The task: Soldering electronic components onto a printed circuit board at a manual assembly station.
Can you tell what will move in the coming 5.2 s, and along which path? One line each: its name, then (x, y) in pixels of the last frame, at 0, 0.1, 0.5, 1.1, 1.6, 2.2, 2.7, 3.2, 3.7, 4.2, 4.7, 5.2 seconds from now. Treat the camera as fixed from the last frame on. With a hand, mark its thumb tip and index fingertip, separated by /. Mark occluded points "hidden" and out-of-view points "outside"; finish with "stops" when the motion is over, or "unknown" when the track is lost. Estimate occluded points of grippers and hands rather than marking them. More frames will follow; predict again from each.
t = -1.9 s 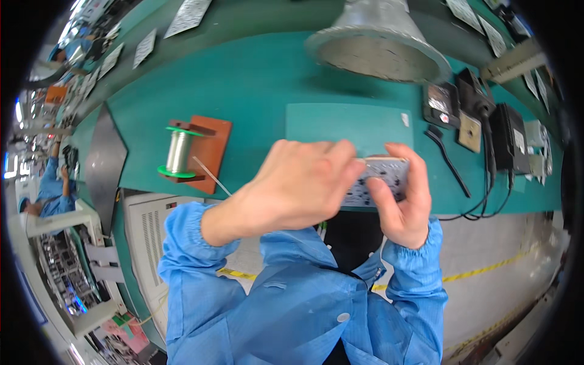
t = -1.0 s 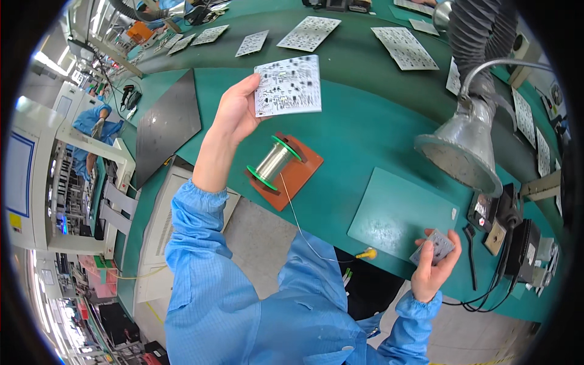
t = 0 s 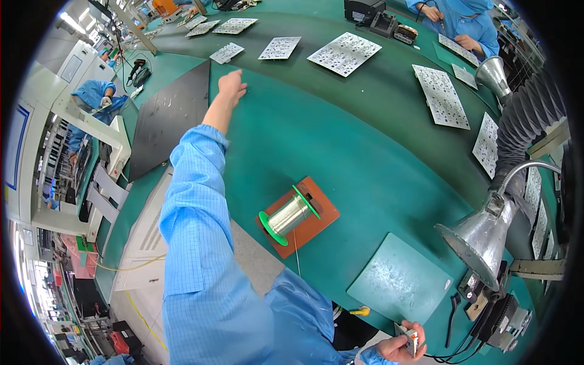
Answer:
small narrow white circuit board: (408, 339) (408, 337) (408, 336) (409, 336) (409, 336) (408, 336) (408, 335) (408, 334) (408, 333) (450, 337) (408, 320) (408, 319)
left hand: (239, 70)/(239, 72) (236, 81)/(237, 80) (222, 89)/(217, 80) (248, 121)/(226, 112) (251, 128)/(229, 116) (252, 127)/(228, 118) (233, 97)/(210, 66) (247, 102)/(225, 72) (242, 94)/(227, 71) (251, 125)/(231, 106) (246, 118)/(228, 89) (245, 82)/(234, 76)
right hand: (407, 336)/(428, 343) (406, 335)/(429, 341) (409, 333)/(433, 339) stops

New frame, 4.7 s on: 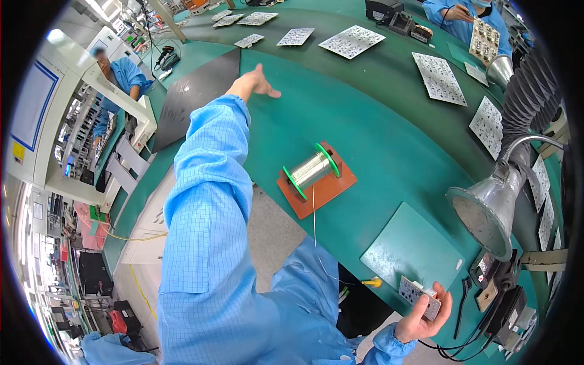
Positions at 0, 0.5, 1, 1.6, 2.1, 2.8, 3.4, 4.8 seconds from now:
left hand: (275, 98)/(260, 73) (277, 66)/(266, 61) (276, 74)/(275, 63) (291, 87)/(284, 55) (280, 97)/(255, 86) (289, 79)/(279, 44) (294, 87)/(280, 75) (311, 106)/(284, 75)
right hand: (426, 299)/(450, 291) (426, 297)/(444, 288) (424, 296)/(441, 288) (427, 298)/(441, 289) (424, 299)/(438, 290) (425, 299)/(439, 290) (426, 300)/(440, 291) (423, 295)/(433, 287)

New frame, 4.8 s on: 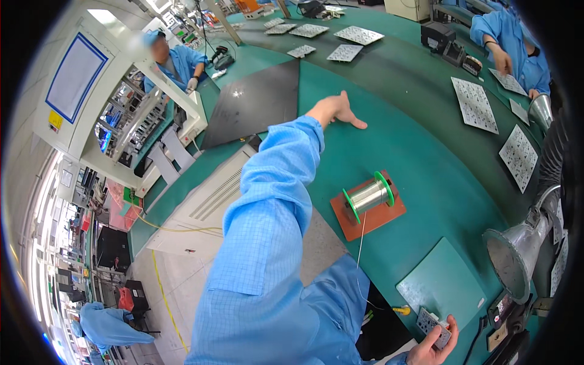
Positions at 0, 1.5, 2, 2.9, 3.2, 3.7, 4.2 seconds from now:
small narrow white circuit board: (433, 328) (454, 353) (454, 362) hidden hidden hidden hidden
left hand: (364, 128)/(340, 93) (450, 325)/(454, 328) (446, 353)/(468, 329) outside/(436, 351) outside/(432, 346) (412, 364)/(434, 343) (411, 361)/(433, 337)
right hand: (443, 326)/(453, 320) outside/(478, 349) outside unknown

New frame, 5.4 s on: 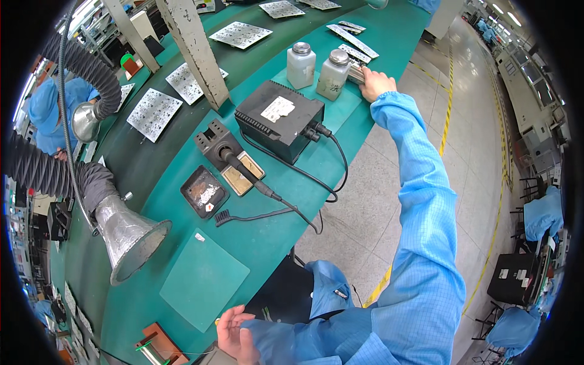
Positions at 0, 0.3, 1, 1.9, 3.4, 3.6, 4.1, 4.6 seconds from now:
small narrow white circuit board: (357, 72) (373, 61) (361, 63) hidden hidden hidden hidden hidden
left hand: (244, 328)/(228, 308) (245, 329)/(229, 310) (258, 329)/(241, 310) outside outside outside outside outside
right hand: (366, 84)/(364, 72) (369, 67)/(370, 63) (366, 76)/(364, 70) (420, 76)/(420, 73) (443, 103)/(447, 102) (443, 109)/(446, 108) (438, 105)/(442, 102) (420, 184)/(419, 169)

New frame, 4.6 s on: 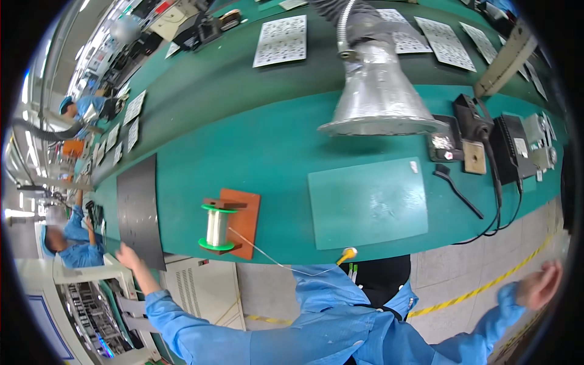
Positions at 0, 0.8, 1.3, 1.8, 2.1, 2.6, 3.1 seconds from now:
large white circuit board panel: (281, 41) (267, 39) (276, 46) (154, 94) (162, 154) (255, 145) (296, 132)
left hand: (116, 245)/(114, 249) (280, 61)/(247, 53) (292, 70)/(253, 61) (166, 150)/(123, 112) (175, 191)/(142, 170) (238, 186)/(226, 123) (242, 174)/(227, 117)
right hand: (538, 271)/(543, 263) (406, 239)/(416, 222) (407, 235)/(415, 222) (419, 232)/(426, 217) (423, 232)/(427, 217) (425, 228)/(428, 215) (430, 255)/(430, 254)

